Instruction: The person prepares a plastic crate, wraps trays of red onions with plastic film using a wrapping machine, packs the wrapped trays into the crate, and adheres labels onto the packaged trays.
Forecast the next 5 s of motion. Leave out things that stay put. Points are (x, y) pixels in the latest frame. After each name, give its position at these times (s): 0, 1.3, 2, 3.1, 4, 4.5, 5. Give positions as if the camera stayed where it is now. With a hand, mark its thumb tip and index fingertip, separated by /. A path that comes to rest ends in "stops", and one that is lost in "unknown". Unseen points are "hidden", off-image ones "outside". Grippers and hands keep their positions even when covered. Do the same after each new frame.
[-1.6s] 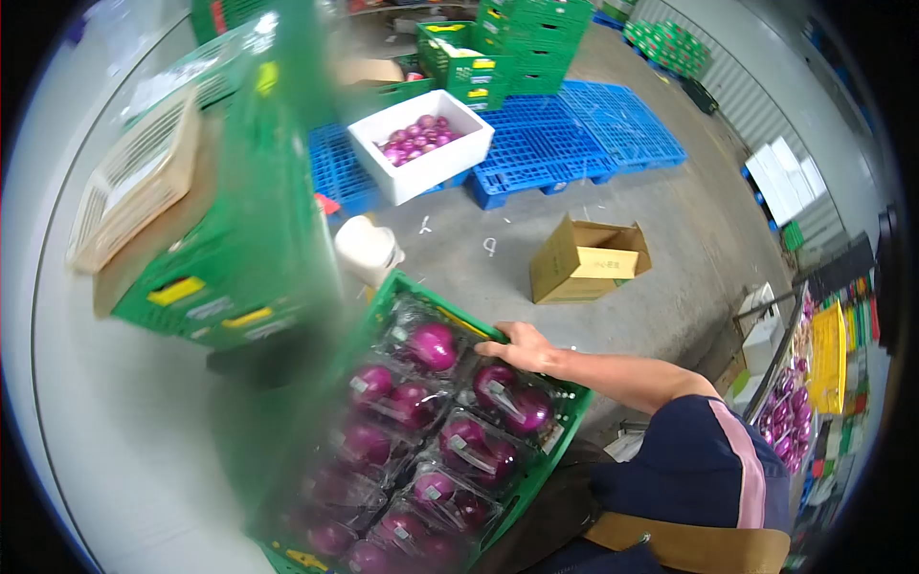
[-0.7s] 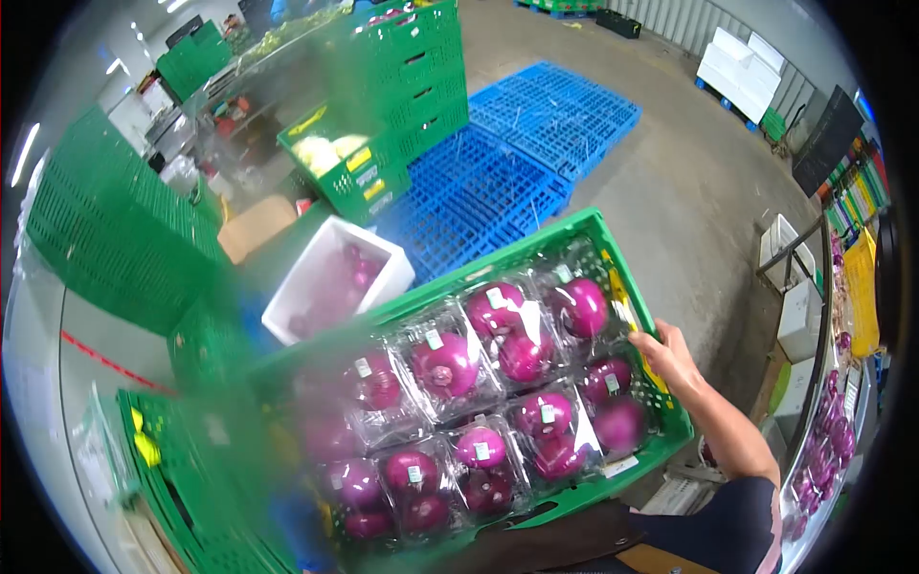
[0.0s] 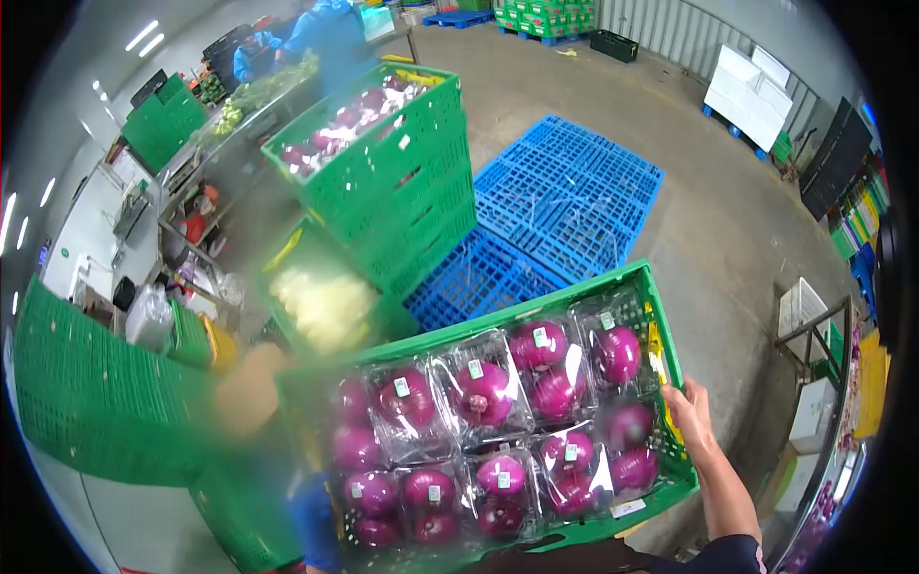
green crate of wrapped onion trays: (481, 419) (331, 44) (341, 44) (339, 56) (327, 77) (314, 80) hidden
left hand: (317, 494)/(322, 487) (220, 135)/(232, 141) (238, 116)/(242, 123) (255, 123)/(246, 128) (502, 364)/(496, 374) (483, 437)/(477, 437) (604, 439)/(599, 433)
right hand: (666, 397)/(667, 401) (421, 21)/(434, 28) (404, 20)/(412, 29) (418, 39)/(427, 40) (413, 9)/(413, 20) (423, 321)/(419, 308) (411, 456)/(405, 456)

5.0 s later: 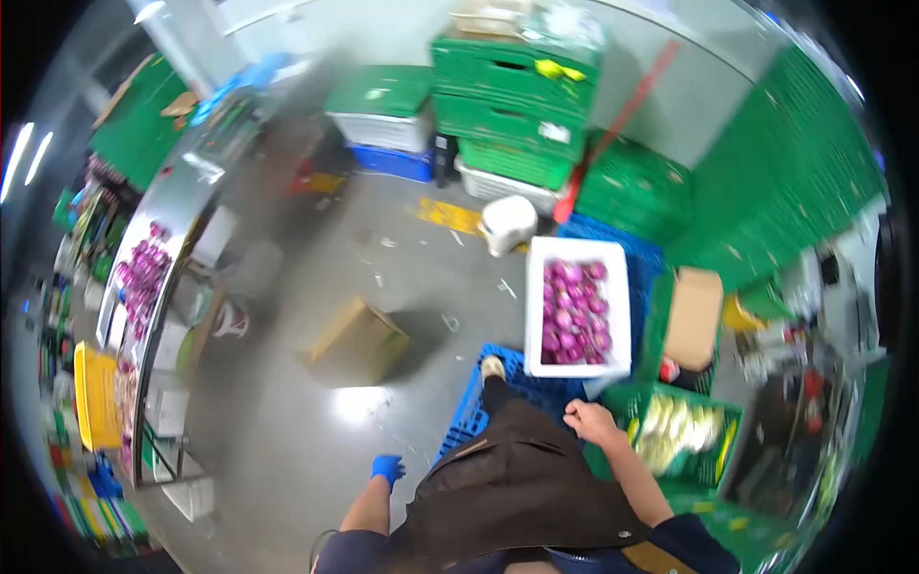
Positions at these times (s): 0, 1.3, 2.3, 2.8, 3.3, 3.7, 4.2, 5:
pale green leaf scrap: (375, 93) (375, 93) (375, 85) (349, 92) hidden hidden hidden hidden
left hand: (395, 452)/(401, 454) (340, 165)/(344, 166) (353, 82)/(357, 84) (348, 89)/(351, 90) (236, 195)/(237, 202) (291, 175)/(293, 177) (352, 86)/(355, 81) (355, 75)/(356, 78)
right hand: (566, 422)/(570, 416) (387, 96)/(390, 99) (376, 80)/(376, 83) (349, 89)/(352, 89) (341, 110)/(342, 110) (341, 102)/(340, 101) (380, 72)/(388, 71) (385, 90)/(384, 88)

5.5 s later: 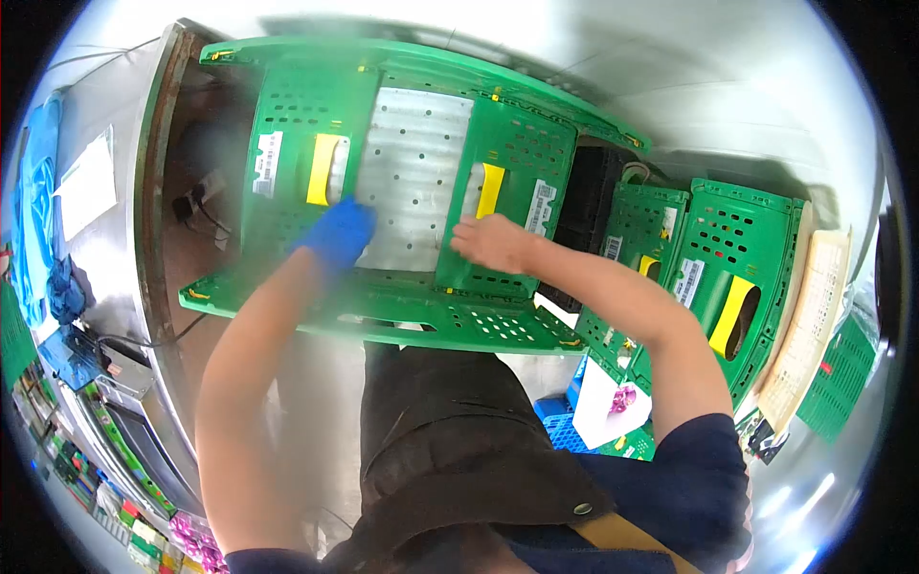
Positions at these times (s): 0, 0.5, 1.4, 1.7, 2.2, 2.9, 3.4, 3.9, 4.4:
white perforated liner sheet: (412, 179) (412, 179) (426, 183) (429, 186) (477, 162) (294, 480) (291, 484) (252, 422) (255, 439)
left hand: (356, 250)/(363, 234) (309, 250)/(289, 247) (323, 204)/(286, 181) (324, 199)/(307, 168) (499, 278)/(495, 230) (302, 502)/(295, 487) (286, 503)/(284, 495) (324, 483)/(322, 472) (324, 484)/(321, 474)
right hand: (466, 256)/(466, 249) (503, 274)/(519, 272) (514, 213)/(558, 191) (520, 211)/(546, 188) (466, 217)/(480, 187) (295, 524)/(296, 517) (281, 502)/(268, 491) (241, 422)/(241, 418) (250, 429)/(244, 420)

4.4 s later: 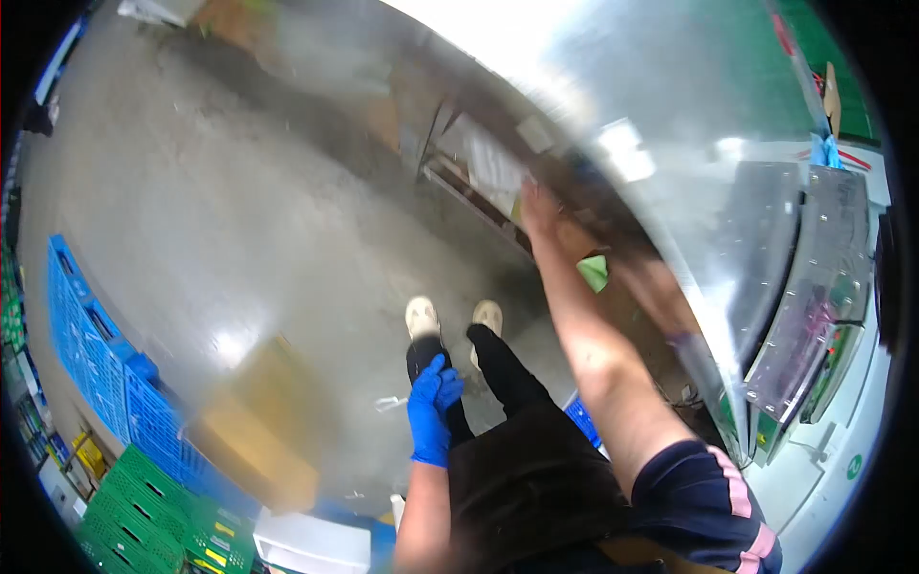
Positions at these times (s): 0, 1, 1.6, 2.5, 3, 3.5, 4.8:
clear tray with two round red onions: hidden hidden hidden hidden hidden outside (736, 24)
pile of clear trays of red onions: hidden hidden hidden outside outside outside (642, 82)

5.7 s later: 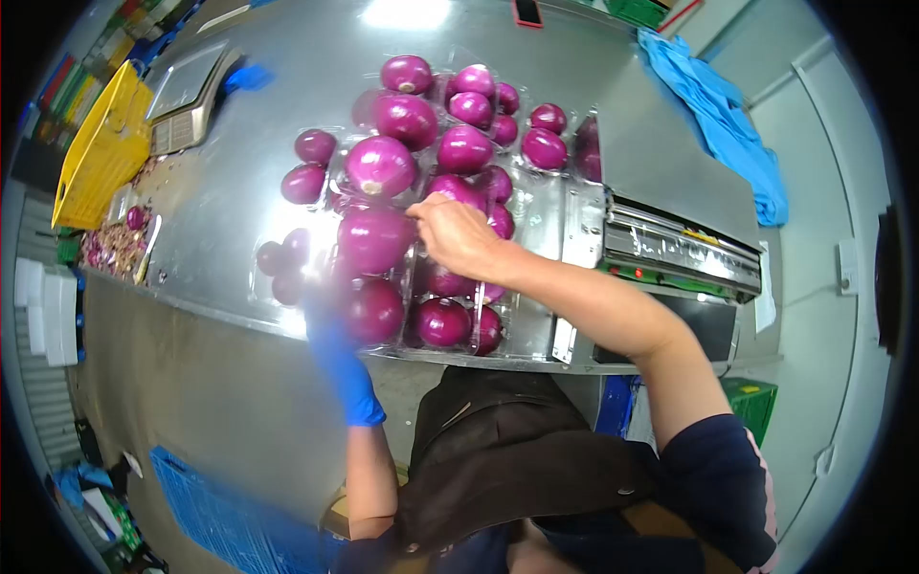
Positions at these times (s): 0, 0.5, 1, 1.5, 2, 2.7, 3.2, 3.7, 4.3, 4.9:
clear tray with two red onions: (373, 273) (468, 301) (716, 190) (726, 197) (726, 197) (736, 305) (712, 330) (648, 392) (750, 425) (738, 417)
left hand: (328, 320)/(308, 294) (379, 324)/(368, 282) (690, 157)/(690, 148) (637, 217)/(675, 213) (722, 141)/(712, 132) (703, 278)/(690, 284) (655, 295)/(646, 321) (628, 379)/(632, 381) (706, 388)/(697, 403) (749, 392)/(732, 389)
right hand: (425, 226)/(415, 216) (562, 276)/(539, 240) (742, 222)/(734, 205) (754, 266)/(752, 250) (825, 239)/(822, 230) (754, 294)/(746, 308) (740, 315)/(734, 334) (653, 377)/(642, 375) (776, 410)/(775, 381) (746, 426)/(732, 423)

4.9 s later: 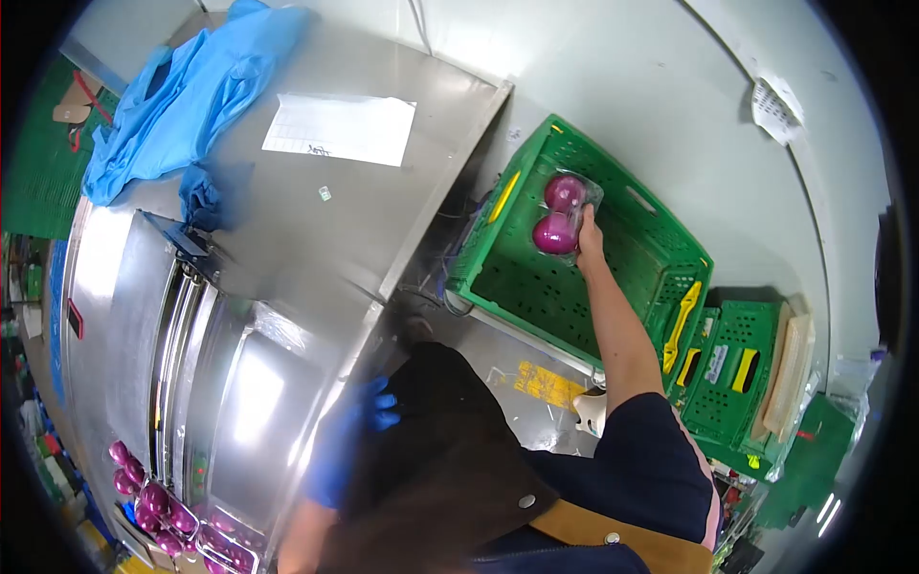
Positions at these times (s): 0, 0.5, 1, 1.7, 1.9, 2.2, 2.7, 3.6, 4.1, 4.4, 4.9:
green folding crate: (582, 251) (566, 244) (546, 222) (323, 408) stops
clear tray with two red onions: (563, 214) (539, 199) (508, 177) (319, 373) (208, 506) hidden hidden hidden hidden hidden hidden
clear tray with two round red onions: (157, 530) (157, 530) (157, 530) (157, 530) (157, 530) (157, 530) (159, 539) (113, 401) (111, 399) (111, 399) (178, 485)
left hand: (361, 407)/(375, 384) (485, 309)/(463, 256) (450, 276)/(432, 243) (190, 512)/(181, 495) (200, 561)/(193, 559) (180, 552)/(175, 555) (188, 554)/(181, 554) (127, 452)/(118, 429) (166, 531)/(163, 523) (84, 430)/(65, 422) (161, 498)/(179, 503)
right hand: (589, 205)/(574, 214) (557, 186)/(541, 194) (535, 171)/(517, 180) (379, 197)/(368, 205) (170, 482)/(177, 482) (140, 520)/(137, 514) (137, 519)/(136, 514) (129, 377)/(128, 359) (142, 415)/(148, 411) (72, 343)/(62, 314) (146, 437)/(176, 436)

